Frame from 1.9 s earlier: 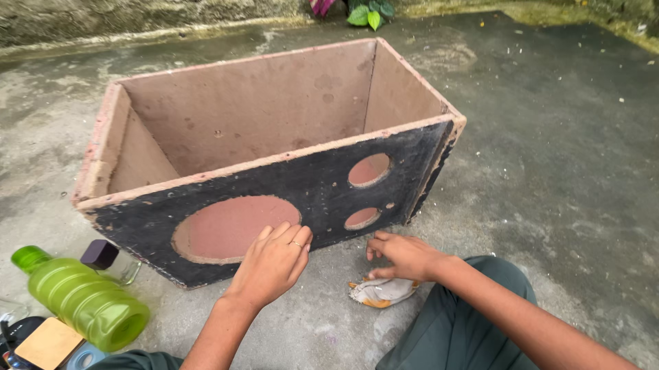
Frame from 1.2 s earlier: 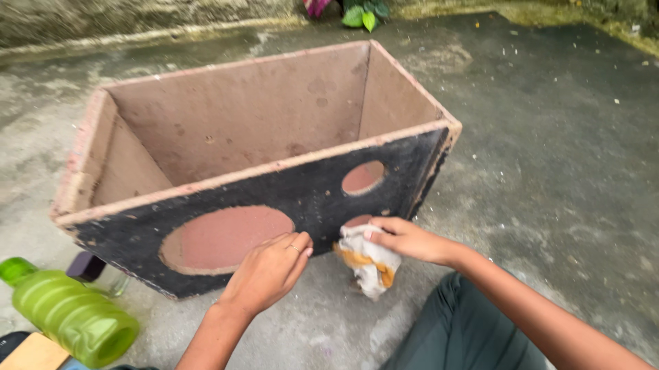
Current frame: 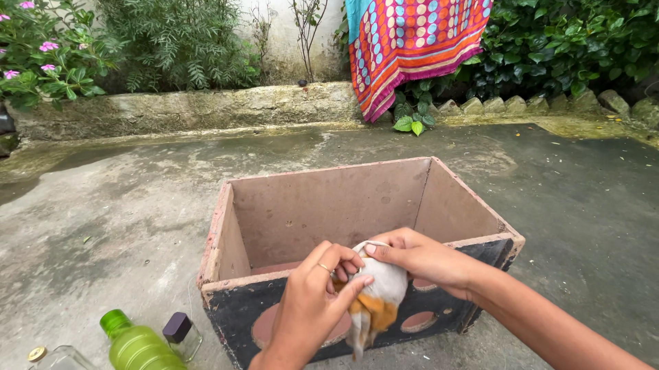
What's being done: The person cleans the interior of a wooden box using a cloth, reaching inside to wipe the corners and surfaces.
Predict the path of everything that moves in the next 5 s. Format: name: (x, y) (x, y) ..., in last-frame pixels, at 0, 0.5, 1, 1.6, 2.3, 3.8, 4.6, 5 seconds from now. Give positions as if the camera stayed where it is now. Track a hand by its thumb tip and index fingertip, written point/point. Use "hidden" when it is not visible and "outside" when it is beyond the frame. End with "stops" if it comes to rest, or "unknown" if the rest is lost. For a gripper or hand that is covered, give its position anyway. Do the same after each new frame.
white and orange cloth: (374, 293) (401, 302) (395, 280) (394, 251) (409, 212) (389, 236) (386, 281) (388, 297)
wooden box with round holes: (355, 257) (355, 257) (355, 257) (355, 257) (355, 257) (357, 257) (364, 248) (367, 249)
left hand: (371, 279)/(356, 266) (348, 300)/(351, 297) (362, 253)/(337, 213) (390, 255)/(366, 215) (327, 225)/(338, 223) (339, 256)/(316, 289) (305, 239)/(290, 225) (257, 203)/(233, 159)
right hand: (368, 248)/(357, 268) (379, 242)/(378, 259) (397, 234)/(386, 242) (397, 210)/(383, 221) (468, 193)/(458, 196) (392, 235)/(393, 236) (387, 292)/(382, 285) (391, 303)/(382, 299)

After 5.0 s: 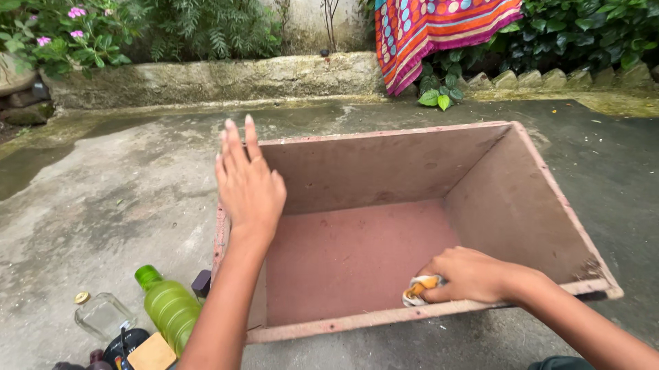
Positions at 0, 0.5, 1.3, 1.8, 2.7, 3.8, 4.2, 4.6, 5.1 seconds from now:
white and orange cloth: (422, 289) (420, 291) (309, 216) (358, 213) (355, 214) (318, 265) (411, 211) (337, 239) (397, 212)
wooden box with round holes: (396, 231) (392, 235) (364, 205) (355, 204) (369, 210) (360, 206) (357, 209) stops
left hand: (273, 174)/(245, 121) (267, 167)/(256, 138) (269, 161)/(260, 136) (270, 158)/(260, 132) (275, 159)/(264, 136) (271, 162)/(262, 136) (268, 163)/(260, 138) (271, 161)/(261, 137) (269, 162)/(258, 133)
right hand: (425, 296)/(412, 289) (423, 292)/(429, 299) (307, 238)/(296, 228) (379, 217)/(369, 211) (324, 222)/(315, 213) (334, 266)/(320, 253) (416, 216)/(423, 201) (350, 243)/(345, 236) (408, 218)/(410, 207)

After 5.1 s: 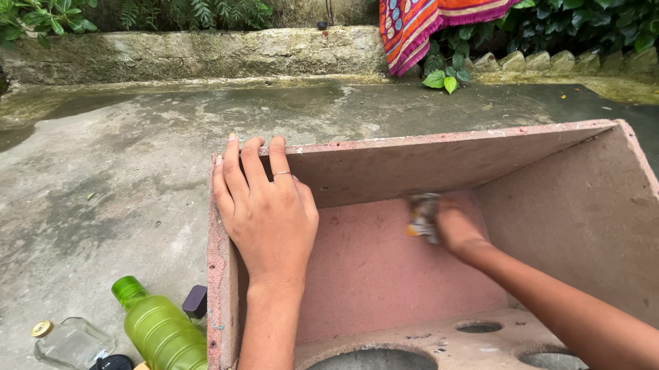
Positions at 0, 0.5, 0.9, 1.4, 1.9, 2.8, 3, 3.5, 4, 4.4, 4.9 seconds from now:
white and orange cloth: (424, 217) (346, 259) (334, 276) hidden hidden (465, 328) (417, 339) (409, 326) (414, 316) (343, 308) (419, 246)
wooden box with round holes: (422, 257) (428, 262) (420, 256) (404, 245) (405, 254) (437, 280) (436, 277) (430, 263) (417, 263) (408, 257) (412, 255)
left hand: (290, 179)/(274, 139) (303, 186)/(277, 137) (304, 186)/(277, 139) (301, 183)/(277, 144) (303, 185)/(281, 141) (302, 198)/(287, 183) (295, 188)/(286, 171) (313, 205)/(306, 187) (328, 296)/(309, 275) (340, 303)/(322, 296) (342, 300)/(323, 285)
right hand: (438, 225)/(438, 212) (369, 276)/(357, 268) (355, 270)/(342, 255) (281, 323)/(271, 304) (296, 275)/(292, 262) (468, 331)/(454, 326) (397, 348)/(391, 341) (442, 332)/(420, 320) (399, 313)/(395, 302) (363, 307)/(348, 298) (419, 267)/(423, 234)

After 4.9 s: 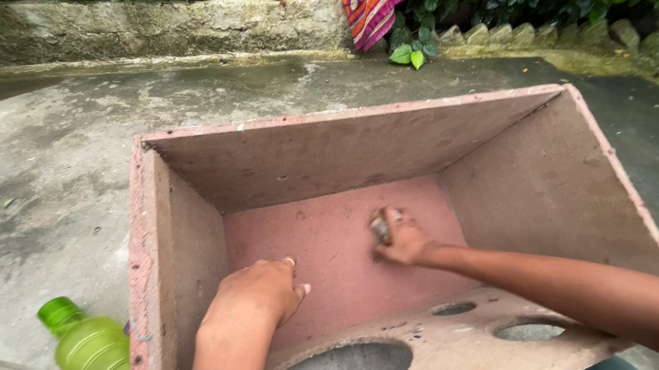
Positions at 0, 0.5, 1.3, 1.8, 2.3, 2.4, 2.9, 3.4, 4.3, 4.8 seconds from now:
white and orange cloth: (382, 228) (288, 261) (293, 256) (375, 199) (329, 235) (294, 269) (405, 191) (320, 286) (384, 229) (396, 241)
left hand: (302, 288)/(283, 276) (302, 291)/(282, 289) (265, 259)/(217, 201) (268, 257)/(221, 200) (280, 264)/(238, 199) (281, 264)/(241, 199) (285, 265)/(250, 209) (282, 265)/(247, 203) (278, 263)/(241, 209) (274, 261)/(234, 212)
right hand: (383, 249)/(386, 216) (299, 291)/(295, 282) (304, 249)/(298, 250) (392, 204)/(379, 192) (339, 237)/(327, 241) (306, 273)/(297, 271) (421, 198)/(416, 198) (334, 297)/(320, 295) (400, 237)/(392, 229) (413, 237)/(411, 236)

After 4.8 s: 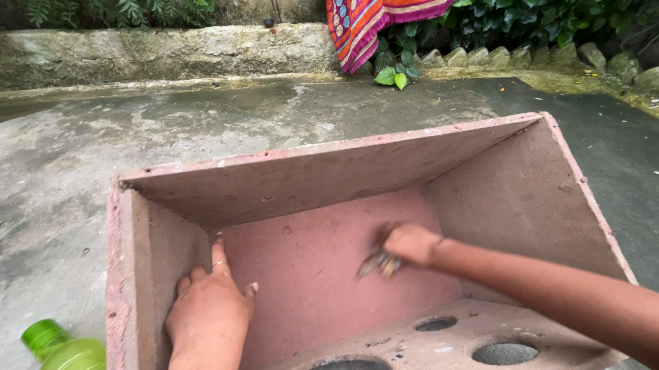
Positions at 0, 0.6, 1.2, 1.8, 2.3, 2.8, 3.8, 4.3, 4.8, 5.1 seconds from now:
white and orange cloth: (381, 260) (405, 309) (434, 287) (418, 296) (310, 265) (317, 263) (310, 258) (332, 248) (322, 239) (327, 264)
wooden box with round holes: (350, 255) (339, 258) (330, 259) (336, 260) (363, 256) (363, 256) (363, 256) (363, 256) (363, 256) (370, 252)
left hand: (253, 291)/(212, 241) (249, 289)/(208, 237) (244, 291)/(206, 252) (249, 286)/(216, 259) (297, 280)/(280, 257) (295, 258)/(271, 233) (291, 221)/(292, 223) (283, 214)/(270, 221) (161, 219)/(105, 177) (144, 241)/(95, 183)
right hand: (398, 256)/(396, 254) (425, 305)/(417, 299) (451, 292)/(439, 278) (428, 305)/(414, 295) (318, 253)/(312, 261) (314, 233)/(312, 241) (330, 248)/(319, 203) (329, 217)/(313, 227) (322, 214)/(313, 217) (315, 226)/(302, 218)

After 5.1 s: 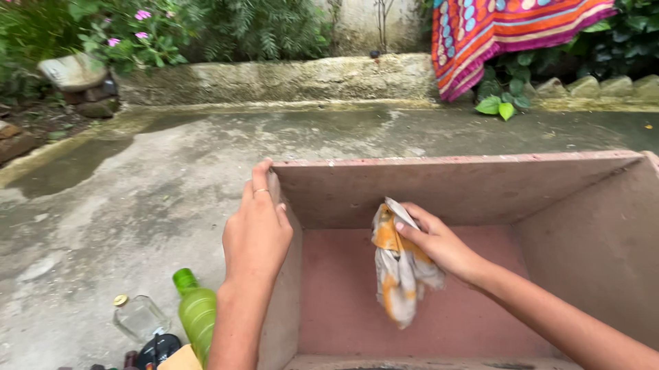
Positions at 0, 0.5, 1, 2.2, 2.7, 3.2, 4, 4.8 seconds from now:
white and orange cloth: (402, 261) (298, 233) (296, 199) (302, 220) (302, 229) (307, 215) (294, 213) (303, 263)
wooden box with round holes: (443, 267) (439, 266) (428, 265) (436, 278) (436, 279) (438, 277) (436, 276) (429, 278)
left hand: (277, 205)/(259, 161) (287, 198)/(264, 153) (274, 206)/(250, 160) (280, 208)/(255, 170) (280, 205)/(255, 165) (282, 206)/(256, 164) (275, 205)/(250, 166) (279, 225)/(240, 194)
right hand: (396, 226)/(385, 218) (315, 203)/(289, 198) (286, 218)/(271, 211) (289, 230)/(293, 220) (294, 236)/(298, 226) (290, 220)/(290, 213) (277, 222)/(276, 217) (292, 272)/(291, 255)

